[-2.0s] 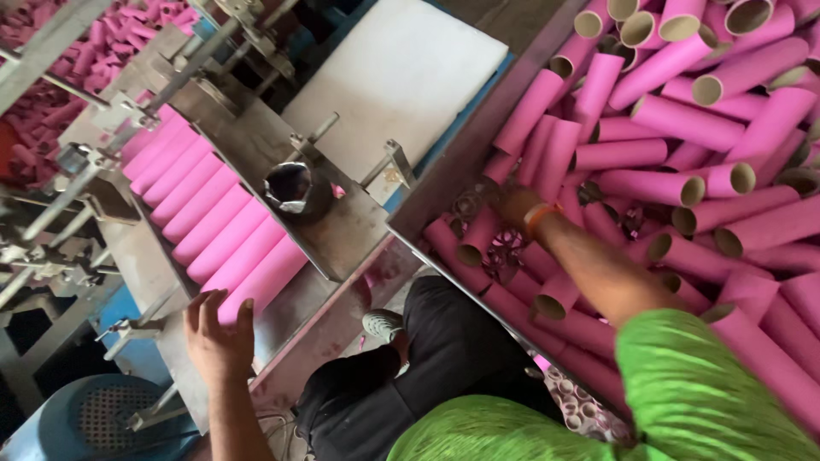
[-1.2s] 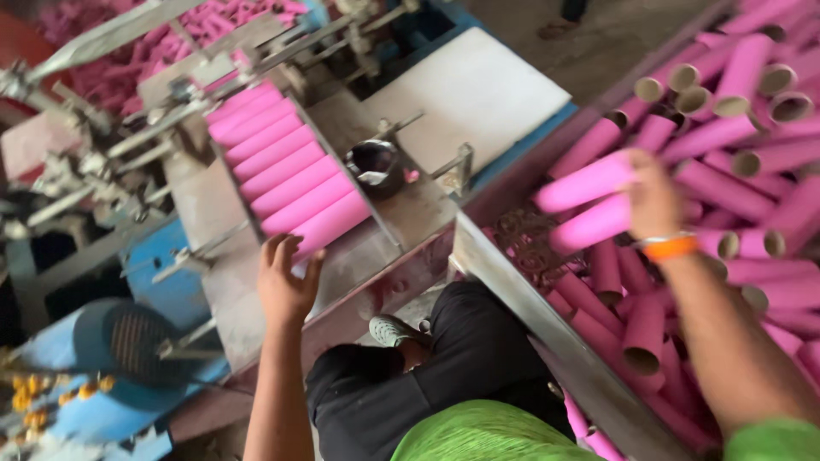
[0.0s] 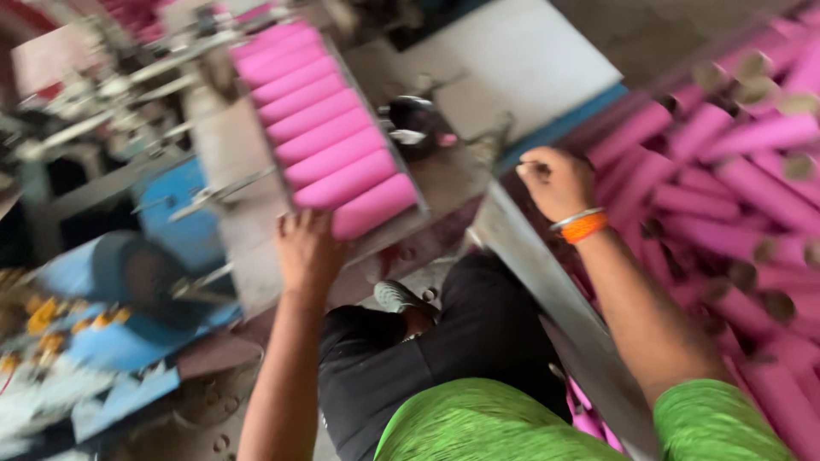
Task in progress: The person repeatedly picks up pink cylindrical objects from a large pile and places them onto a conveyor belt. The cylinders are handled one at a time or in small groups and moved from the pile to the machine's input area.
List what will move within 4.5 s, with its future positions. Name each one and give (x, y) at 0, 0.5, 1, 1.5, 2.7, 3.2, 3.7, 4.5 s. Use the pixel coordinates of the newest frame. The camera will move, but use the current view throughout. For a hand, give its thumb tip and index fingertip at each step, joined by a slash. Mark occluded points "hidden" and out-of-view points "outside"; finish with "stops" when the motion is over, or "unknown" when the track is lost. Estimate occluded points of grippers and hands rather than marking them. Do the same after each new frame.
pink cardboard tube: (346, 183) (335, 158) stops
pink cardboard tube: (375, 206) (307, 118) stops
pink cardboard tube: hidden (607, 300) (586, 295) (594, 292) (348, 187) (337, 166) stops
pink cardboard tube: hidden (647, 355) (643, 329) (621, 309) (381, 204) (326, 151) stops
pink cardboard tube: hidden hidden hidden hidden hidden (632, 203) (621, 214) (586, 155)
pink cardboard tube: hidden hidden hidden hidden hidden (626, 232) (610, 246) (593, 201)
left hand: (346, 243)/(330, 208) (334, 216)/(314, 196) (353, 215)/(333, 189) (359, 219)/(334, 192) (369, 239)/(351, 206) (345, 224)/(322, 198) (329, 220)/(308, 204) (342, 225)/(323, 208)
right hand: (523, 170)/(526, 161) (614, 284)/(612, 268) (591, 281)/(578, 277) (633, 289)/(615, 281) (440, 163)/(444, 156) (644, 278)/(657, 263) (644, 221)/(671, 203) (645, 165)/(654, 146)

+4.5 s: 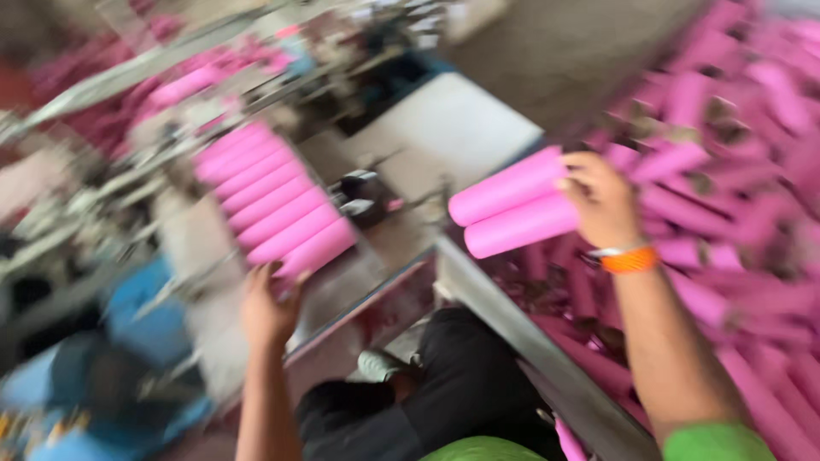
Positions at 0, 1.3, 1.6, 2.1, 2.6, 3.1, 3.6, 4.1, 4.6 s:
pink cardboard tube: (509, 186) (305, 242) (301, 237) (279, 222) stops
pink cardboard tube: (523, 224) (336, 260) (326, 257) (275, 201) stops
pink cardboard tube: hidden hidden (581, 215) (581, 215) (543, 243) (551, 227) (396, 201) (269, 246) (299, 242)
pink cardboard tube: hidden hidden (533, 229) (533, 229) (517, 240) (562, 259) (430, 232) (302, 267) (320, 263)
left hand: (301, 279)/(280, 266) (319, 295)/(299, 263) (322, 280)/(303, 247) (371, 373)/(363, 358) (356, 384)/(345, 376) (366, 384)/(355, 372) (373, 372)/(360, 356) (382, 366)/(374, 356) (314, 293)/(292, 260)
right hand: (557, 187)/(560, 170) (460, 184)/(468, 183) (589, 230)/(595, 227) (575, 220)/(589, 188) (529, 226)/(508, 201) (594, 220)/(595, 206) (461, 179)/(461, 155) (332, 217)/(334, 208) (590, 268)/(598, 263)

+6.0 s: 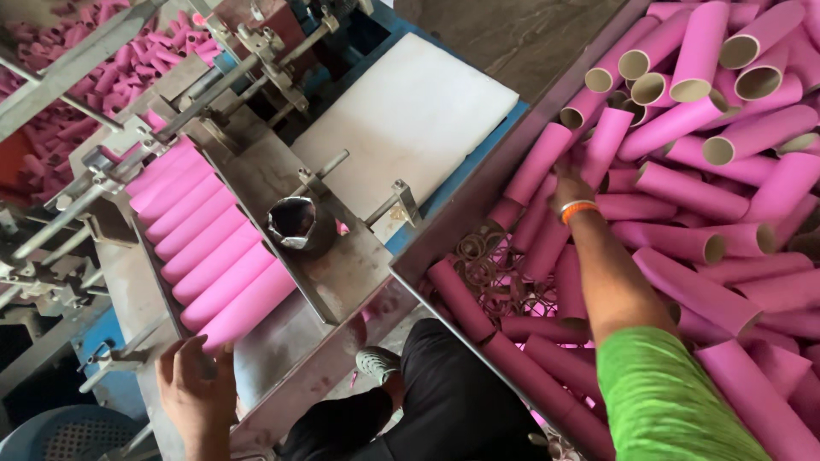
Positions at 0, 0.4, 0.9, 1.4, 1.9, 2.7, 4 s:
pink cardboard tube: (534, 213) (519, 244) (312, 216) (246, 289) (162, 207) stops
pink cardboard tube: (547, 243) (530, 275) (333, 257) (280, 302) (171, 225) stops
pink cardboard tube: hidden hidden hidden hidden (556, 270) (554, 296) (240, 290)
pink cardboard tube: hidden hidden hidden hidden (591, 283) (583, 310) (266, 317)
left hand: (230, 345)/(203, 339) (227, 335)/(200, 330) (225, 363)/(171, 339) (267, 342)/(234, 325) (218, 343)/(185, 335) (240, 332)/(211, 326) (265, 352)/(230, 328)
right hand: (549, 202)/(553, 165) (550, 248)/(545, 234) (331, 216)/(325, 185) (390, 233)/(395, 227) (614, 282)/(622, 263) (544, 259)/(549, 227) (273, 266)/(272, 249)

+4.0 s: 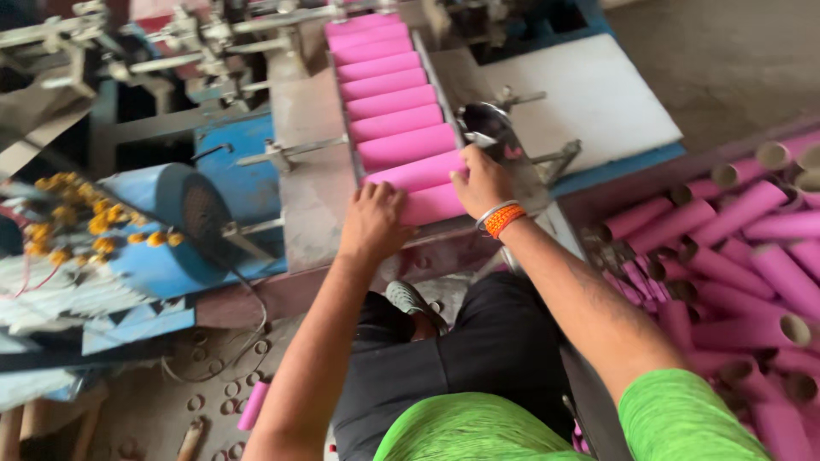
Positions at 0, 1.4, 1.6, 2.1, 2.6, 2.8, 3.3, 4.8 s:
pink cardboard tube: (415, 173) (399, 102) stops
pink cardboard tube: (429, 205) (404, 129) stops
pink cardboard tube: hidden (729, 304) (680, 268) (504, 175) (419, 181) (415, 178) (418, 153) (418, 153)
pink cardboard tube: hidden (710, 335) (672, 300) (517, 214) (435, 214) (432, 210) (408, 132) (408, 132)
pink cardboard tube: hidden hidden hidden hidden hidden hidden (665, 328) (705, 189)
pink cardboard tube: hidden hidden hidden hidden hidden hidden (678, 361) (705, 239)
left hand: (416, 231)/(405, 195) (384, 196)/(372, 176) (405, 196)/(390, 174) (411, 210)/(403, 205) (417, 239)/(409, 205) (404, 238)/(398, 206) (387, 209)/(372, 188) (419, 198)/(402, 182)
right hand: (457, 169)/(466, 155) (748, 312)/(764, 289) (728, 273)/(750, 249) (561, 174)/(568, 144) (462, 175)/(472, 163) (539, 182)/(550, 175) (688, 328)/(708, 315) (779, 203)/(788, 191)

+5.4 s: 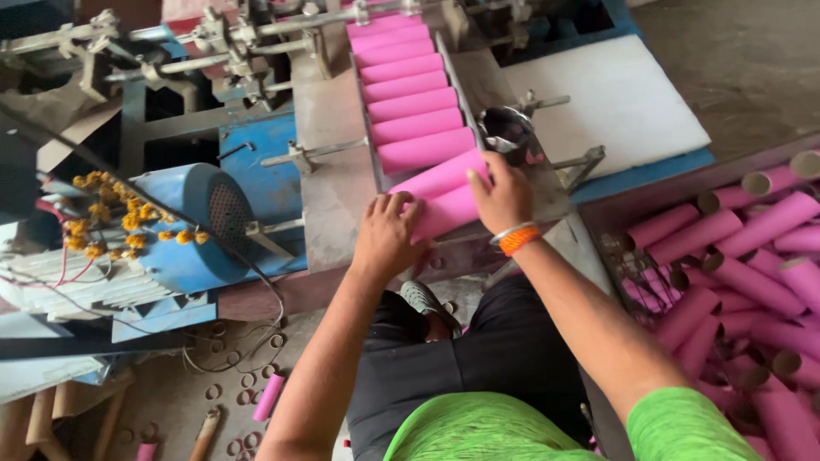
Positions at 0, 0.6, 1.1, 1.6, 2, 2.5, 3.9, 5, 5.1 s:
pink cardboard tube: (438, 179) (415, 87) stops
pink cardboard tube: (448, 211) (416, 118) stops
pink cardboard tube: outside outside outside (785, 343) (773, 220) (482, 195) (432, 189) (423, 139) (423, 139)
pink cardboard tube: hidden (751, 335) (751, 335) (722, 348) (733, 277) (479, 246) (444, 214) (434, 163) (434, 163)
pink cardboard tube: hidden hidden hidden hidden hidden hidden (637, 317) (692, 246) (727, 221)
pink cardboard tube: hidden hidden hidden hidden hidden hidden hidden (690, 338) (742, 330)
left hand: (429, 244)/(419, 203) (430, 225)/(418, 190) unknown
right hand: (475, 170)/(484, 155) (706, 349)/(726, 345) (778, 363)/(818, 348) (774, 346)/(789, 350) outside (524, 194)/(533, 167) (633, 330)/(659, 300) (672, 268)/(696, 256) (718, 264)/(743, 250)

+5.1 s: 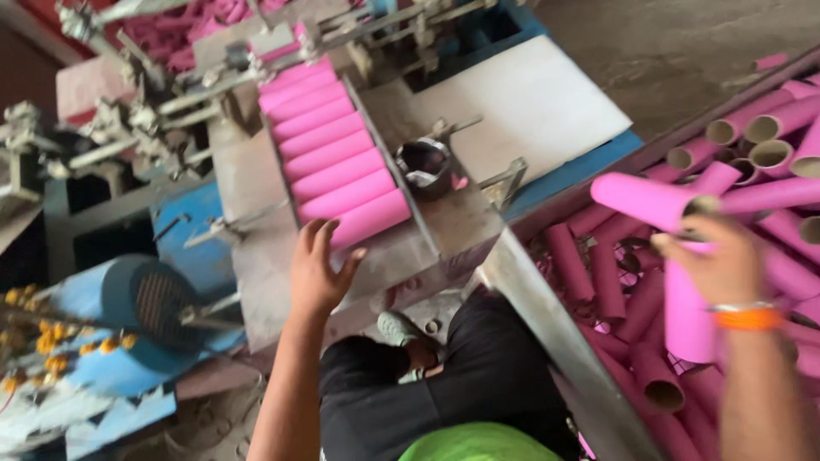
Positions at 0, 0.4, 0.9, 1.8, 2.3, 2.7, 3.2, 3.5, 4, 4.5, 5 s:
pink cardboard tube: (653, 202) (413, 218) (383, 226) (363, 190) stops
pink cardboard tube: (691, 302) (507, 308) (467, 231) (384, 242) (372, 203) stops
pink cardboard tube: hidden hidden hidden (576, 263) (576, 263) (597, 283) (633, 298) (586, 191) (379, 215) (371, 221) (367, 201)
pink cardboard tube: hidden hidden hidden (608, 279) (608, 279) (614, 279) (648, 322) (601, 240) (395, 246) (377, 250) (371, 226)
left hand: (363, 251)/(335, 219) (393, 271)/(364, 213) (370, 247)/(365, 224) (372, 251)/(356, 220) (371, 248)/(355, 224) (372, 250)/(358, 225) (368, 252)/(352, 229) (363, 256)/(340, 222) (376, 279)/(361, 237) (370, 263)/(347, 225) (354, 249)/(333, 228)
right hand: (654, 245)/(673, 228) (461, 255)/(453, 232) (501, 176)/(497, 166) (601, 302)/(615, 275) (570, 297)/(579, 260) (595, 320)/(610, 302) (677, 295)/(673, 287) (649, 231)/(645, 215) (462, 222)/(446, 210) (678, 322)/(690, 305) (641, 260)/(648, 248)

